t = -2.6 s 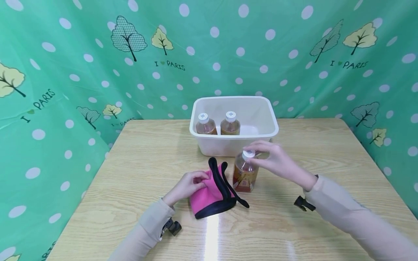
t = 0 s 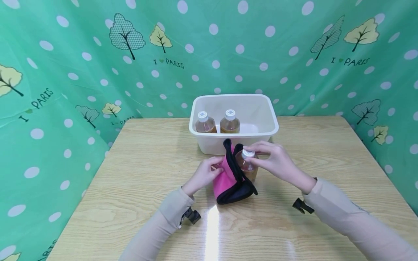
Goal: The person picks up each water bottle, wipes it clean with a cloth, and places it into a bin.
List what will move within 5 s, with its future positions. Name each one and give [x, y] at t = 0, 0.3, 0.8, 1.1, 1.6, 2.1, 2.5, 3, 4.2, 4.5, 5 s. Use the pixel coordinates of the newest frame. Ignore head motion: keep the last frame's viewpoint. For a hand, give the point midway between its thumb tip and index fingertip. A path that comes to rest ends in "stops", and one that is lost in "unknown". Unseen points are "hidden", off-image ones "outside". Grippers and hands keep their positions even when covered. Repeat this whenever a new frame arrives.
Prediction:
pink cloth with black trim: [231, 176] [229, 181] [227, 185] [229, 182] [232, 177] [231, 179] [229, 183] [227, 186] [223, 187] stops
left hand: [223, 167] [223, 170] [222, 173] [222, 171] [222, 166] [222, 168] [222, 170] [222, 172] [217, 176] stops

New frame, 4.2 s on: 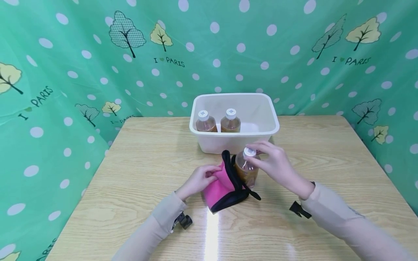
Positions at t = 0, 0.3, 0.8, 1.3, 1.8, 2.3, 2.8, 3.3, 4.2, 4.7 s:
pink cloth with black trim: [223, 186] [222, 186] [221, 186] [221, 185] [226, 180] [230, 175] [232, 175] [229, 182] [229, 181] [230, 178]
left hand: [217, 175] [216, 176] [216, 176] [215, 175] [216, 170] [219, 166] stops

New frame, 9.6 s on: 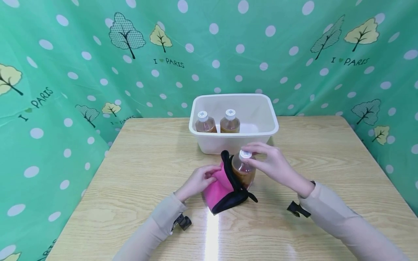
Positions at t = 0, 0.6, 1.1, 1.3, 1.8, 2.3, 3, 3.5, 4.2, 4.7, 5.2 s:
pink cloth with black trim: [223, 186] [223, 185] [226, 181] [228, 178] [230, 176] [228, 182] [224, 186] [226, 183] [228, 179] [225, 185] [225, 186]

